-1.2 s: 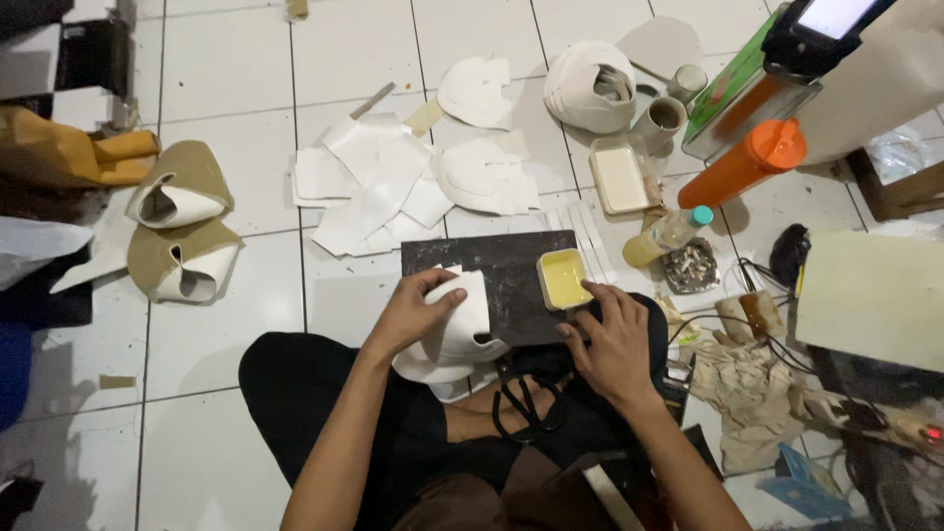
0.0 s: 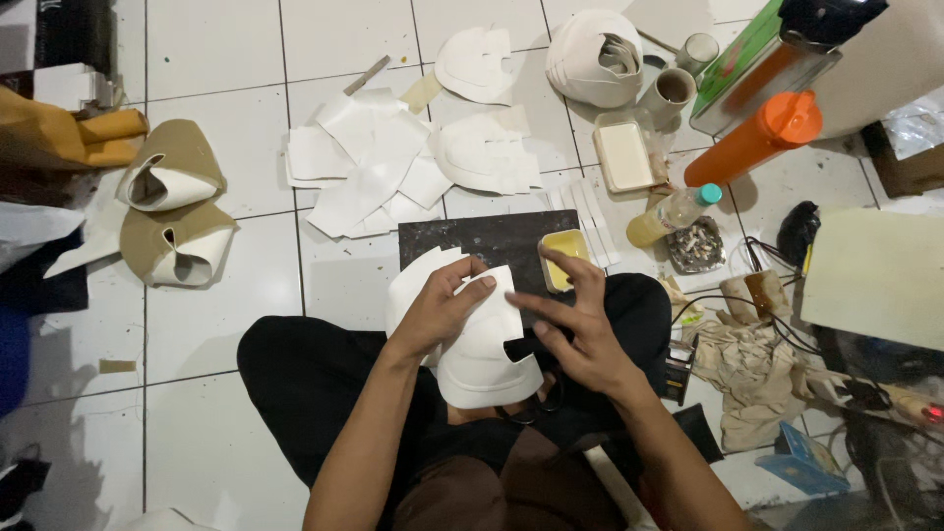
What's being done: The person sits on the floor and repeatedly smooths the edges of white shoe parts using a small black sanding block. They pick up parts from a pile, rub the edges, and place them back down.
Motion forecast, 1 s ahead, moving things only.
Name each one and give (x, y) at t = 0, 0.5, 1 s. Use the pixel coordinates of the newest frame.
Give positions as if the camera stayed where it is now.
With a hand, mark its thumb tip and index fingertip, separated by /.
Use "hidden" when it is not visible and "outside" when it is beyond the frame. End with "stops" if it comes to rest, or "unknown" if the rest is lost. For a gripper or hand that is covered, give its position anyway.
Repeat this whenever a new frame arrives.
white shoe upper piece: (485, 341) (478, 342) (478, 367)
left hand: (495, 286)/(493, 291) (480, 275)/(483, 282) (497, 305)/(494, 309)
right hand: (537, 333)/(509, 309) (540, 358)/(510, 342) (535, 327)/(509, 300)

